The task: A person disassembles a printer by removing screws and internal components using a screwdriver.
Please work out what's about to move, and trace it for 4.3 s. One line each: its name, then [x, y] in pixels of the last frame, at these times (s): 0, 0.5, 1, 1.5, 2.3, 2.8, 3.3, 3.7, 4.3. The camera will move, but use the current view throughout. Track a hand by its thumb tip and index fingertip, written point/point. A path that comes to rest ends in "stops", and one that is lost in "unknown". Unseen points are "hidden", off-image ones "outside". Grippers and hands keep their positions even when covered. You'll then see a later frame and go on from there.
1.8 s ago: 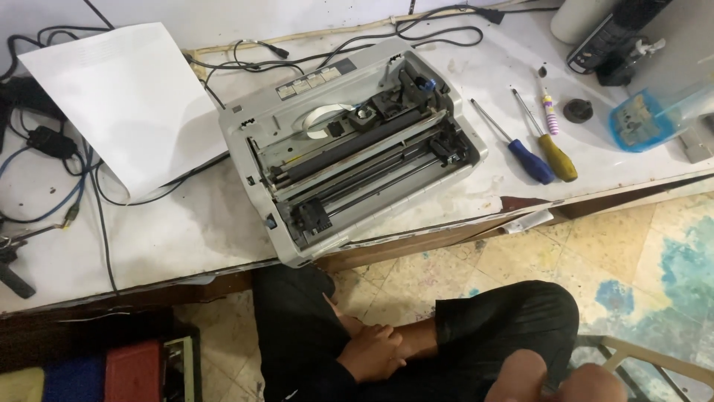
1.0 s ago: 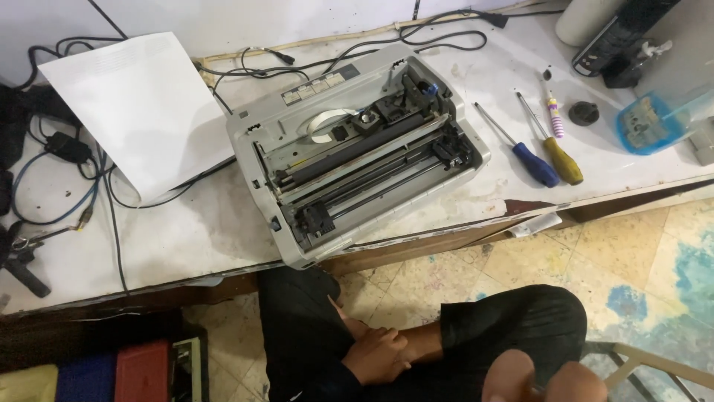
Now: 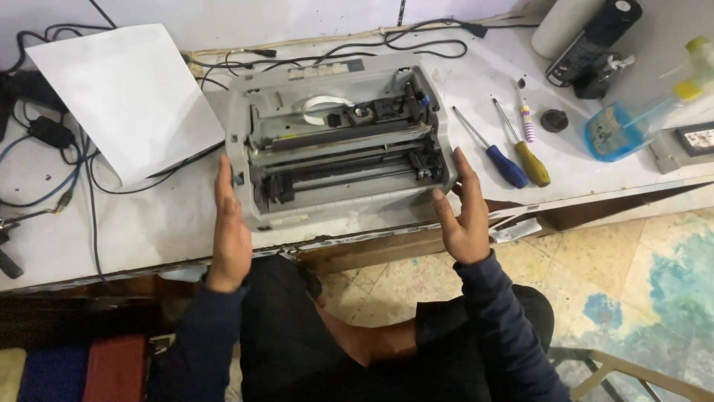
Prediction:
left hand: [231, 202]/[219, 160] [408, 198]/[409, 167] [424, 181]/[425, 158] [409, 198]/[410, 161] [262, 193]/[258, 188] [259, 207]/[259, 188] [259, 210]/[261, 187] [259, 214]/[260, 193] [257, 205]/[257, 192]
right hand: [438, 189]/[461, 148] [426, 187]/[439, 149] [425, 186]/[433, 154] [425, 186]/[434, 154] [426, 186]/[434, 162] [428, 185]/[443, 150] [323, 187]/[321, 177] [318, 183]/[322, 181] [434, 172]/[436, 163]

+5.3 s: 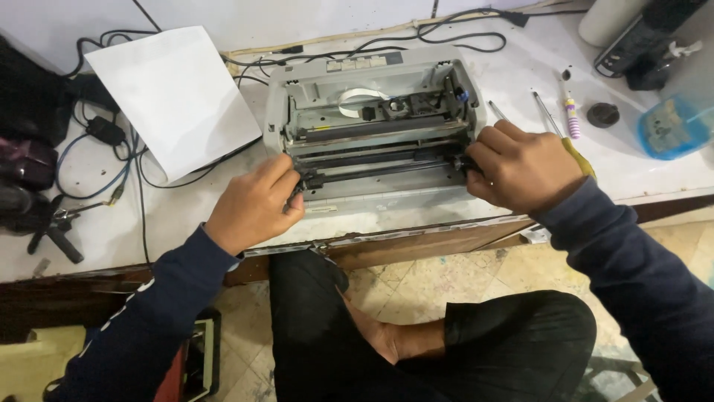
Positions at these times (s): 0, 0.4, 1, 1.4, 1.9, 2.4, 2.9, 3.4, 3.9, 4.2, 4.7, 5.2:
black tractor feed rod assembly: [385, 171] [387, 172] [384, 173] [381, 172] [379, 167] [376, 167] [381, 167] [383, 172] [385, 171] [382, 167] [380, 159] [594, 52]
left hand: [297, 194]/[291, 187] [296, 195]/[292, 187] [303, 196]/[298, 189] [296, 201]/[296, 186] [292, 190]/[284, 171] [288, 187]/[285, 169] [294, 192]/[286, 172] [297, 198]/[283, 176] [292, 197]/[279, 178] [291, 195]/[278, 180] [288, 198]/[275, 179] [288, 203]/[259, 172]
right hand: [469, 168]/[487, 165] [477, 169]/[482, 165] [458, 178]/[456, 160] [405, 176]/[400, 172] [404, 163]/[404, 161] [403, 165]/[407, 165] [386, 174]/[393, 165] [380, 164]/[395, 178] [388, 170]/[397, 175] [388, 168]/[396, 170] [383, 168]/[392, 152] [588, 79]/[600, 74]

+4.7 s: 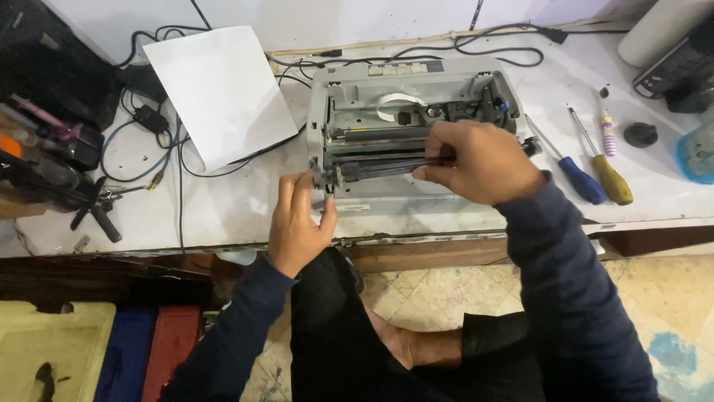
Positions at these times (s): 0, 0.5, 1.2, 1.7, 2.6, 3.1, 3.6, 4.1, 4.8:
black tractor feed rod assembly: [424, 163] [646, 74] [589, 114] [600, 119] stops
yellow-handled screwdriver: [600, 163] [600, 163] [600, 163] [595, 143] [514, 145] [435, 147] [333, 145] [314, 153] [332, 164]
left hand: [329, 195]/[319, 175] [328, 200]/[304, 168] [325, 179]/[314, 142] [330, 174]/[310, 132] [309, 177]/[296, 140] [309, 176]/[293, 141] [308, 175]/[294, 141] [306, 180]/[275, 145] [350, 172]/[356, 133]
right hand: [425, 172]/[436, 158] [634, 100]/[647, 96] [590, 116]/[597, 117] [568, 164]/[587, 150] [638, 160]/[645, 145] [472, 141]/[493, 113] [355, 149]/[366, 106] [327, 161]/[319, 125] [338, 147]/[323, 100]

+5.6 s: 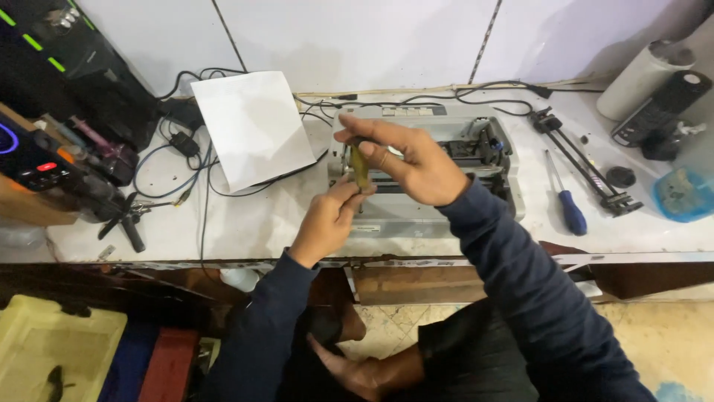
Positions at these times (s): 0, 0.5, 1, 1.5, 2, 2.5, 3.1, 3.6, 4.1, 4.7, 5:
yellow-handled screwdriver: [360, 170] [361, 166] [359, 164] [369, 163] [368, 168] [371, 162] [367, 161] [405, 142] [489, 136] [554, 163] [544, 162]
left hand: [370, 188]/[369, 184] [367, 189]/[371, 184] [368, 191]/[372, 185] [363, 189]/[363, 186] [364, 188]/[361, 196] [368, 189]/[366, 191] [356, 190]/[355, 181] [356, 194]/[359, 173] [417, 187]/[418, 180] [437, 193]/[452, 182] [499, 197]/[495, 186]
right hand: [357, 152]/[339, 121] [361, 154]/[357, 105] [350, 178]/[357, 125] [357, 178]/[368, 172] [347, 180]/[354, 144] [349, 180]/[363, 142] [361, 178]/[371, 134] [397, 157]/[410, 110] [477, 149]/[525, 93] [536, 176]/[601, 125] [529, 177]/[590, 126]

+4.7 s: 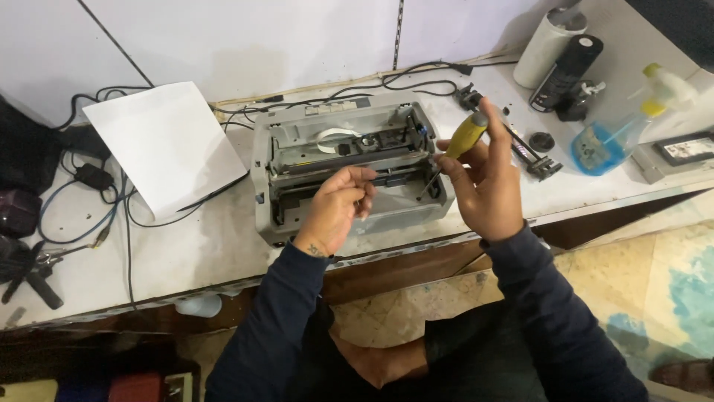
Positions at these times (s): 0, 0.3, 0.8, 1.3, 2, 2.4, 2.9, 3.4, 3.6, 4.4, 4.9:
yellow-handled screwdriver: [457, 145] [449, 145] [432, 142] [431, 154] [419, 147] [422, 145] [431, 150] [430, 141] [427, 144] [434, 154] [435, 142]
left hand: [362, 189]/[376, 176] [418, 185]/[415, 174] [446, 165]/[438, 164] [437, 177]/[432, 173] [422, 181]/[423, 178] [419, 182]/[422, 183] [416, 186]/[419, 193] [423, 183]/[427, 181] [430, 187]/[428, 183] [426, 179]/[427, 186] [412, 178]/[425, 170]
right hand: [446, 160]/[491, 102] [440, 161]/[482, 105] [418, 147]/[430, 121] [426, 127]/[427, 115] [408, 141]/[416, 113] [408, 134]/[415, 103] [402, 147]/[422, 92] [410, 159]/[442, 106] [414, 161]/[428, 138] [410, 170]/[429, 139] [436, 162]/[438, 132]

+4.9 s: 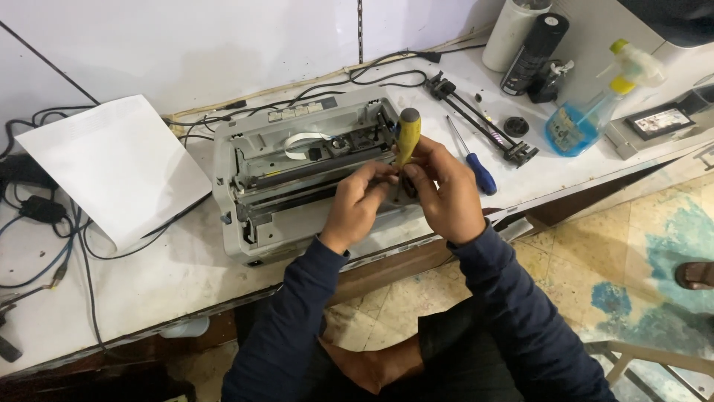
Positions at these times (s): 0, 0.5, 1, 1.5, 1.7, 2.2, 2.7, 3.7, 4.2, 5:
grey dot matrix printer: [316, 176] [316, 176] [316, 176] [316, 176] [316, 176] [316, 176] [316, 176] [328, 170] [326, 184] [332, 177]
yellow-handled screwdriver: [407, 143] [440, 125] [604, 159] [479, 311] [460, 309] [450, 304] [455, 302] [343, 295] [408, 238] [419, 309]
left hand: [387, 182]/[400, 172] [395, 195]/[401, 176] [409, 192]/[406, 195] [495, 119]/[484, 119] [476, 125]/[467, 124] [463, 126]/[467, 134] [475, 100]/[479, 111] [220, 128]/[237, 117] [205, 222]/[211, 214] [265, 225]/[250, 213]
right hand: [410, 165]/[409, 134] [436, 148]/[440, 114] [561, 175]/[596, 149] [481, 307]/[481, 303] [460, 314]/[462, 306] [449, 311]/[447, 304] [453, 310]/[451, 304] [319, 288]/[330, 244] [380, 227]/[381, 204] [401, 292]/[401, 257]

